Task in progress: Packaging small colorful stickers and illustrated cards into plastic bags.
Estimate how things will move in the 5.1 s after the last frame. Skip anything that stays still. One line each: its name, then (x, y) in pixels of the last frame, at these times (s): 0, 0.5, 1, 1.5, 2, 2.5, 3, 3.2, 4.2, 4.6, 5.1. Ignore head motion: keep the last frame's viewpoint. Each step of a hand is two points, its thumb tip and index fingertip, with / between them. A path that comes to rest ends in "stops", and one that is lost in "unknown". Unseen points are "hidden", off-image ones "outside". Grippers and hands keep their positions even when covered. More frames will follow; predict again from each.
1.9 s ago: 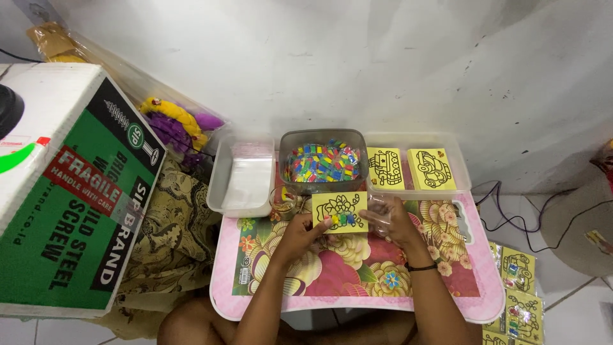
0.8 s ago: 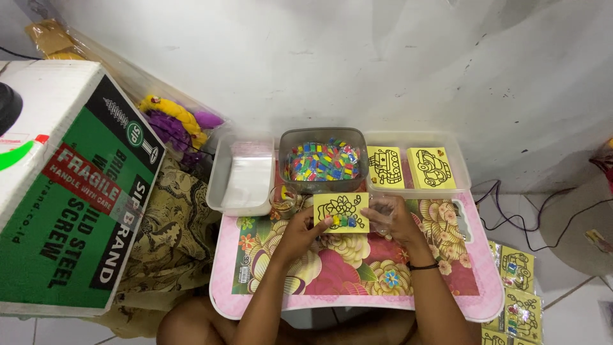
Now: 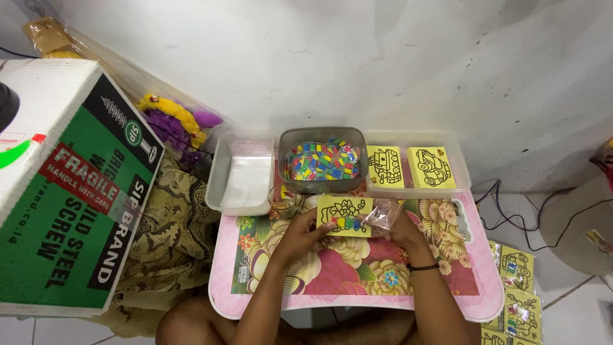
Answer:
clear plastic bag with yellow illustrated card and colorful stickers: (346, 216) (347, 218) (347, 219) (347, 219) (347, 218) (347, 218) (347, 219) (348, 220) (351, 225) stops
left hand: (334, 224)/(337, 219) (334, 224)/(337, 222) (334, 226)/(335, 230) (335, 228)/(329, 238) (335, 225)/(336, 227) (334, 227)/(334, 228) (333, 224)/(331, 235) (333, 224)/(329, 237) (333, 222)/(334, 226) (335, 225)/(338, 229) (333, 222)/(332, 232)
right hand: (363, 218)/(366, 203) (356, 218)/(358, 216) (357, 221)/(359, 219) (357, 221)/(359, 211) (355, 219)/(357, 213) (360, 217)/(360, 220) (357, 213)/(359, 211) (357, 221)/(360, 216) (358, 219)/(359, 214) stops

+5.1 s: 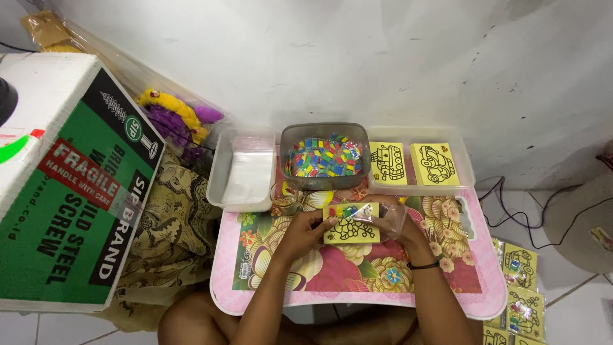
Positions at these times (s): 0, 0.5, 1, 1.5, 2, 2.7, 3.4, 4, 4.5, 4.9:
left hand: (336, 220)/(334, 230) (336, 220)/(337, 227) (330, 214)/(337, 216) (326, 211)/(334, 213) (326, 211)/(335, 212) (326, 210)/(334, 210) (330, 211)/(336, 213) (327, 218)/(330, 204) (327, 215)/(328, 202) (325, 210)/(333, 211)
right hand: (358, 221)/(359, 209) (357, 216)/(363, 209) (392, 196)/(386, 196) (392, 202)/(379, 201) (394, 199)/(379, 194) (391, 201)/(379, 203) (320, 194)/(321, 184) (307, 213)/(293, 203) (293, 204)/(290, 201) (370, 191)/(369, 193)

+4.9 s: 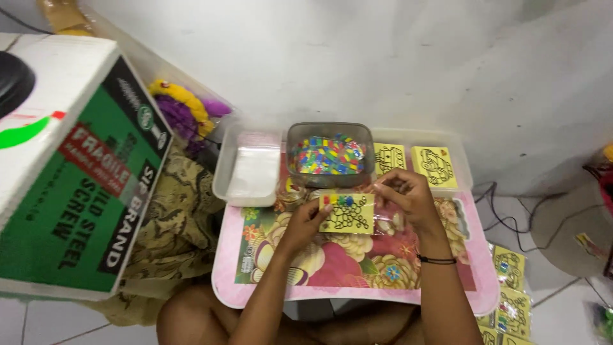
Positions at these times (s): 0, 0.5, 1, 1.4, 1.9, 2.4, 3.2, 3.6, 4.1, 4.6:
right hand: (377, 188)/(375, 190) (405, 202)/(406, 201) (397, 206)/(398, 203) (402, 210)/(403, 202) (405, 205)/(408, 202) (406, 204)/(409, 199) (405, 207)/(406, 198) (410, 201)/(410, 196) (413, 202)/(415, 196) (409, 201)/(415, 193)

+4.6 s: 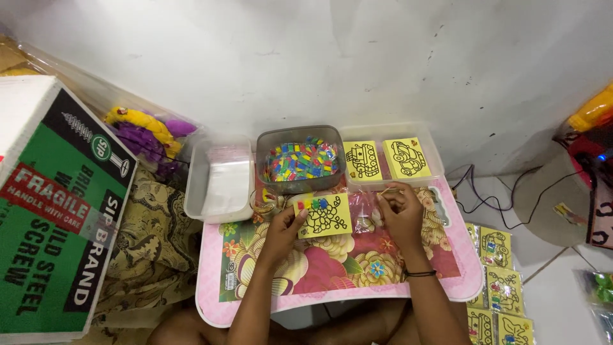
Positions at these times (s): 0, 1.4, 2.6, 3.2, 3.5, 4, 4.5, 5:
left hand: (305, 211)/(315, 210) (307, 215)/(317, 216) (309, 217)/(311, 225) (306, 216)/(313, 219) (308, 216)/(313, 223) (314, 223)/(313, 209) stops
right hand: (379, 196)/(383, 187) (352, 228)/(347, 220) (344, 222)/(337, 216) (342, 224)/(332, 219) (341, 225)/(334, 219) (342, 227)/(339, 219) (343, 225)/(341, 218) (347, 218)/(337, 221)

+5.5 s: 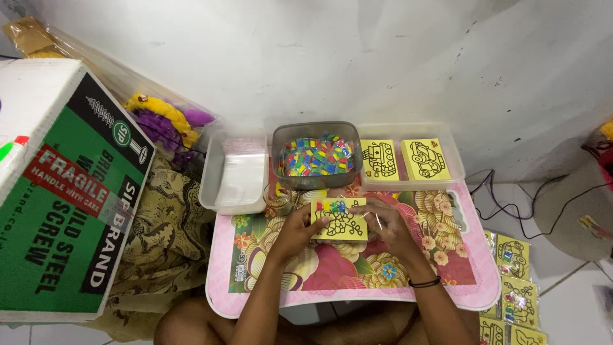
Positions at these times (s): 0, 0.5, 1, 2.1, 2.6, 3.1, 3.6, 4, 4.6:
clear plastic bag with yellow illustrated card and colorful stickers: (340, 218) (340, 220) (338, 217) (356, 213) (350, 222) (349, 221) (350, 222) stops
left hand: (328, 219)/(330, 210) (328, 219)/(330, 211) (328, 217)/(329, 208) (332, 205)/(338, 204) (333, 204)/(332, 201) (333, 204)/(331, 201) (330, 204)/(325, 196) (330, 204)/(333, 189) (330, 204)/(330, 204)
right hand: (364, 215)/(351, 213) (365, 215)/(352, 212) (395, 203)/(369, 200) (382, 208)/(380, 208) (371, 212)/(372, 206) (365, 215)/(376, 181) (369, 214)/(373, 186) (365, 217)/(364, 191) (367, 217)/(368, 203)

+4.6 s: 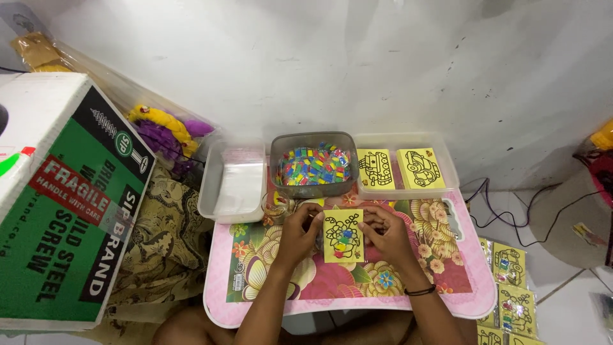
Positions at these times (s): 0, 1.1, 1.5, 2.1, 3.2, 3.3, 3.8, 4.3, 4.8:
clear plastic bag with yellow illustrated card and colorful stickers: (344, 236) (340, 228) (339, 224) (342, 229) (352, 224) (352, 224) (446, 223) (542, 254) (521, 273)
left hand: (323, 214)/(323, 214) (323, 216)/(322, 219) (321, 214)/(320, 218) (326, 218)/(325, 223) (330, 214)/(325, 221) (332, 215)/(326, 221) (334, 218)/(329, 223) (321, 218)/(317, 221) (308, 220)/(306, 221)
right hand: (360, 226)/(361, 212) (361, 229)/(360, 206) (358, 231)/(360, 200) (349, 229)/(358, 195) (367, 220)/(368, 208) (368, 219)/(370, 212) (470, 222)/(471, 216) (566, 251)/(567, 250) (546, 274)/(544, 272)

